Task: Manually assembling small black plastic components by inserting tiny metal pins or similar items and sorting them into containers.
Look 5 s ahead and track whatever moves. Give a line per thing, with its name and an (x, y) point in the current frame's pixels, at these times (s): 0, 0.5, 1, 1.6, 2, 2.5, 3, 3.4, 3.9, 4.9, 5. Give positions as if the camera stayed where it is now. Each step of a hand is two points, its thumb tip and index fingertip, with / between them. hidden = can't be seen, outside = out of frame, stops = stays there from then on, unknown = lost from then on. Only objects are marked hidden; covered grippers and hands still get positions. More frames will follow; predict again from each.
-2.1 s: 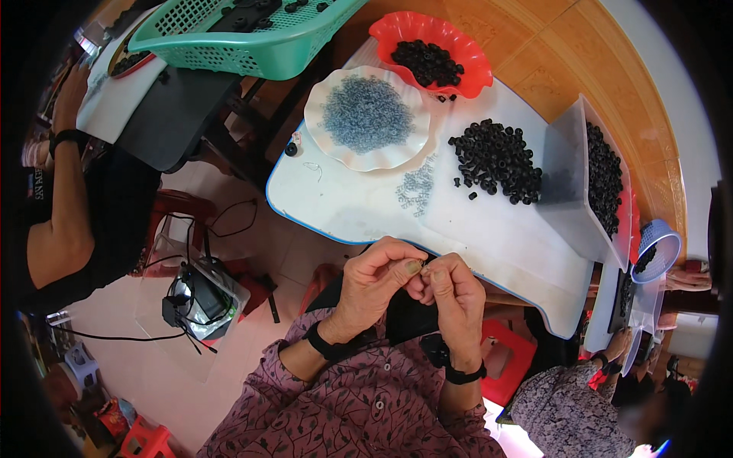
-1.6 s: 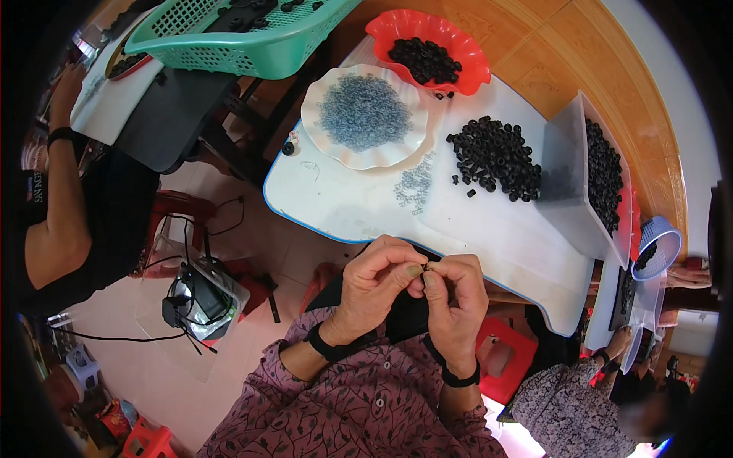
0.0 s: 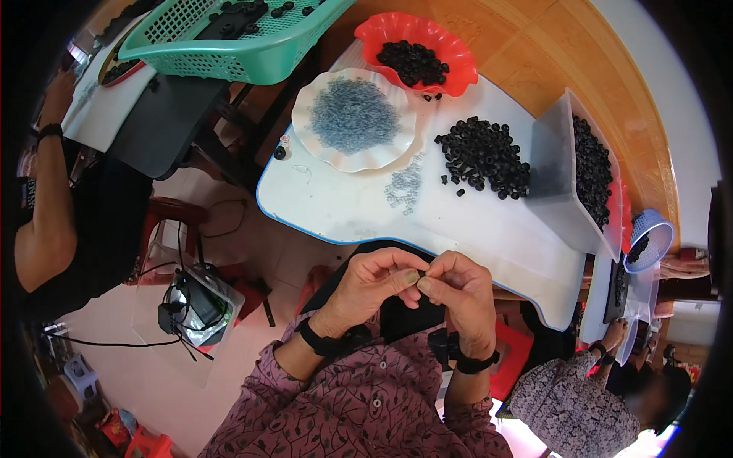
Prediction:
small black plastic cylinder: (460, 192) (460, 192) (461, 199) (461, 206) (468, 200) (439, 254) (439, 266) (442, 269) (440, 270) (432, 273) (432, 273)
right hand: (424, 281)/(430, 277) (462, 224)/(455, 199) (462, 218)/(451, 196) (469, 215)/(467, 199) (461, 214)/(465, 202) (444, 258)/(444, 239) (443, 271)/(443, 255) (444, 273)/(445, 256) (441, 274)/(441, 264) (432, 277)/(436, 267) (432, 277)/(436, 266)

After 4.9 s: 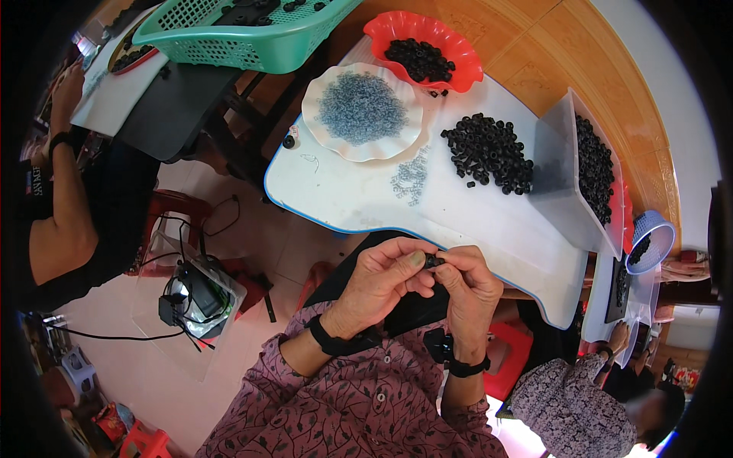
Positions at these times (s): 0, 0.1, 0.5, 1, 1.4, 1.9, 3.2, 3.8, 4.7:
left hand: (414, 254)/(432, 247) (415, 254)/(432, 246) (415, 257)/(432, 246) (416, 261)/(431, 250) (420, 268)/(432, 257) (418, 262)/(428, 249) (418, 264)/(430, 255) (426, 279)/(431, 258) (425, 272)/(436, 263)
right hand: (438, 267)/(442, 257) (438, 267)/(442, 256) (440, 268)/(446, 258) (438, 271)/(446, 261) (437, 273)/(444, 265) (436, 273)/(442, 259) (442, 274)/(447, 264) (427, 283)/(436, 271) (413, 266)/(433, 236)

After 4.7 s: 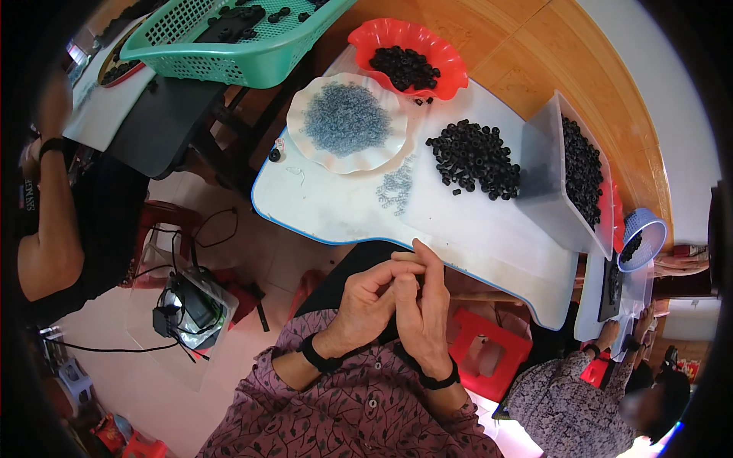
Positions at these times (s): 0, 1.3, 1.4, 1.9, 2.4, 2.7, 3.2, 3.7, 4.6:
small black plastic cap: hidden (406, 269) (404, 268) (425, 210) hidden hidden hidden hidden hidden
tiny clear plastic ring: hidden hidden hidden hidden hidden hidden (399, 211) (411, 233) hidden
left hand: (411, 282)/(422, 272) (388, 261)/(412, 257) (389, 259)/(410, 257) (387, 252)/(405, 250) (386, 251)/(403, 250) (379, 246)/(394, 245) (375, 243)/(389, 241) (379, 245)/(392, 241) (390, 249)/(403, 251)
right hand: (399, 276)/(419, 245) (431, 274)/(432, 241) (416, 278)/(416, 251) (437, 207)/(436, 203) (472, 131)/(465, 133) (419, 218)/(421, 213) (400, 218)/(408, 215) (419, 234)/(411, 236) (461, 222)/(461, 216)

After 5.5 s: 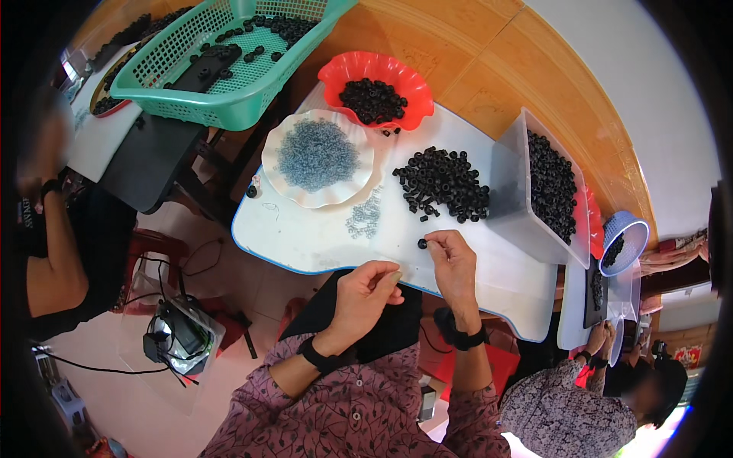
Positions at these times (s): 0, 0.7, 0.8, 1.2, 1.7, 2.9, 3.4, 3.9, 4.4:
tiny clear plastic ring: hidden (413, 260) (416, 264) (418, 289) (415, 297) hidden hidden hidden hidden
small black plastic cap: (423, 244) (403, 260) (407, 263) (406, 282) (403, 296) (392, 302) (393, 301) (393, 302) (384, 292)
left hand: (395, 275)/(398, 268) (405, 267)/(406, 253) (406, 271)/(410, 256) (402, 287)/(409, 270) (391, 299)/(408, 282) (384, 302)/(395, 292) (381, 297)/(395, 289) (385, 302)/(398, 292) (376, 287)/(391, 282)
right hand: (432, 244)/(430, 240) (421, 259)/(415, 254) (428, 262)/(421, 256) (435, 287)/(431, 276) (426, 303)/(425, 292) (402, 306)/(403, 296) (407, 302)/(403, 298) (401, 299)/(402, 297) (443, 229)/(444, 222)

